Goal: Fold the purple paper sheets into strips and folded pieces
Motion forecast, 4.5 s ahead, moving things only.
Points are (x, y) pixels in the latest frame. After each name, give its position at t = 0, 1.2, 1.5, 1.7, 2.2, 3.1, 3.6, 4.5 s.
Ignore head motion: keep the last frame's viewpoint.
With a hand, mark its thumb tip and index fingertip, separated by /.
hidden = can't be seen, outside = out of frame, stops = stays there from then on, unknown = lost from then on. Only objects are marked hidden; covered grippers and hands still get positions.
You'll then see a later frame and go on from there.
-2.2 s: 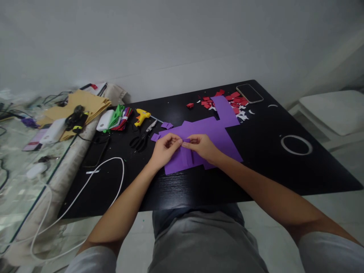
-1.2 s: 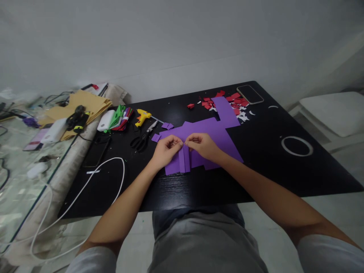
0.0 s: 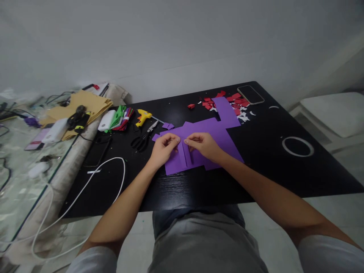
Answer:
folded purple paper strips: (184, 154) (185, 145) (186, 146) (189, 146) (188, 147) (185, 148) stops
left hand: (181, 138)/(179, 142) (180, 144)/(181, 133) (181, 144)/(182, 138) stops
right hand: (182, 142)/(185, 142) (187, 139)/(187, 134) (188, 139)/(187, 136) (190, 142)/(187, 136) (190, 141)/(186, 137) (185, 141)/(185, 135) stops

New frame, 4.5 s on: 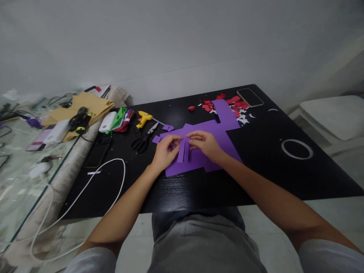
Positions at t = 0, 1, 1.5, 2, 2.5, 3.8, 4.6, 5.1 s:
folded purple paper strips: (184, 149) (180, 142) (181, 140) (177, 138) (173, 139) (171, 142) (171, 145) (172, 147)
left hand: (181, 144)/(182, 140) (170, 136)/(175, 135) (180, 144)/(180, 138) (178, 141)/(176, 134) (182, 143)/(177, 135) (181, 143)/(181, 140) (181, 143)/(181, 140) (182, 145)/(183, 143)

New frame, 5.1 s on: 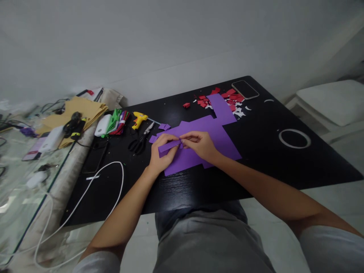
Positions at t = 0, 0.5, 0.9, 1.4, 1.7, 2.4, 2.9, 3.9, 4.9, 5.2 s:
folded purple paper strips: (169, 146) (169, 147) (168, 145) (166, 145) (167, 145) (168, 146) (168, 146) (186, 157) (190, 155) (190, 154)
left hand: (178, 144)/(179, 142) (178, 144)/(179, 142) (178, 141)/(177, 141) (177, 140)/(177, 140) (177, 141)/(177, 139) (177, 141)/(176, 139) (178, 141)/(176, 139) (184, 148)/(178, 140) (177, 149)/(183, 146) (181, 151)/(182, 144)

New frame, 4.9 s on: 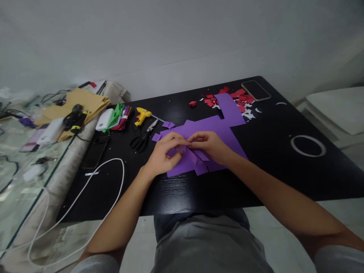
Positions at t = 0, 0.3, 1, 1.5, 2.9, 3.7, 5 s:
folded purple paper strips: (196, 157) (196, 155) (196, 153) (196, 153) (195, 155) (194, 156) (189, 155)

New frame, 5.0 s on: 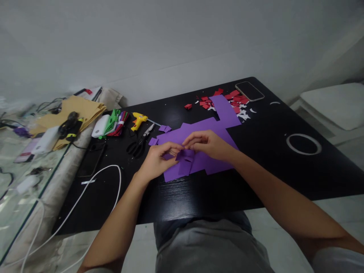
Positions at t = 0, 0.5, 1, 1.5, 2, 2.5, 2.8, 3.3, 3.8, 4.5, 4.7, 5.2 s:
folded purple paper strips: (185, 159) (181, 157) (178, 148) (187, 136) (179, 140) (178, 140) (180, 139) (179, 141) (178, 144) (181, 143) (180, 141) (181, 137)
left hand: (180, 159)/(183, 150) (178, 157)/(183, 149) (182, 153)/(181, 140) (185, 152)/(178, 140) (177, 145)/(176, 127) (173, 143)/(172, 134) (172, 143)/(174, 133) (172, 142)/(173, 133) (177, 144)/(174, 145) (174, 150)/(180, 152) (175, 150)/(174, 143) (181, 148)/(179, 150)
right hand: (187, 148)/(184, 146) (184, 154)/(182, 145) (186, 144)/(184, 141) (186, 145)/(188, 138) (182, 148)/(186, 141) (185, 144)/(186, 140) (185, 145)/(186, 141) (185, 145)/(186, 141) (186, 145)/(186, 141) (184, 146)/(185, 141) (183, 147)/(185, 141) (185, 148)/(187, 142)

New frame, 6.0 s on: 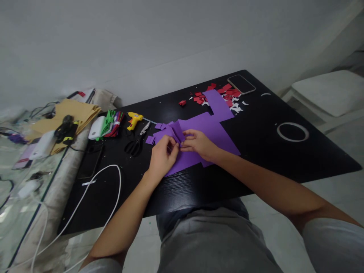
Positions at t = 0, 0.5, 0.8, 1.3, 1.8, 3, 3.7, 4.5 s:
folded purple paper strips: (176, 133) (175, 132) (176, 133) (172, 133) (172, 131) (181, 140) (183, 155) (180, 155)
left hand: (178, 144)/(176, 146) (176, 142)/(173, 148) (175, 143)/(173, 147) (172, 144)/(173, 145) (173, 145)/(175, 143) (171, 141)/(171, 141) (175, 145)/(176, 146) (174, 146)/(175, 145)
right hand: (180, 144)/(181, 135) (177, 146)/(181, 135) (178, 150)/(180, 135) (177, 146)/(180, 133) (178, 144)/(179, 134) (182, 133)/(179, 132) (178, 143)/(175, 140) (177, 145)/(176, 141)

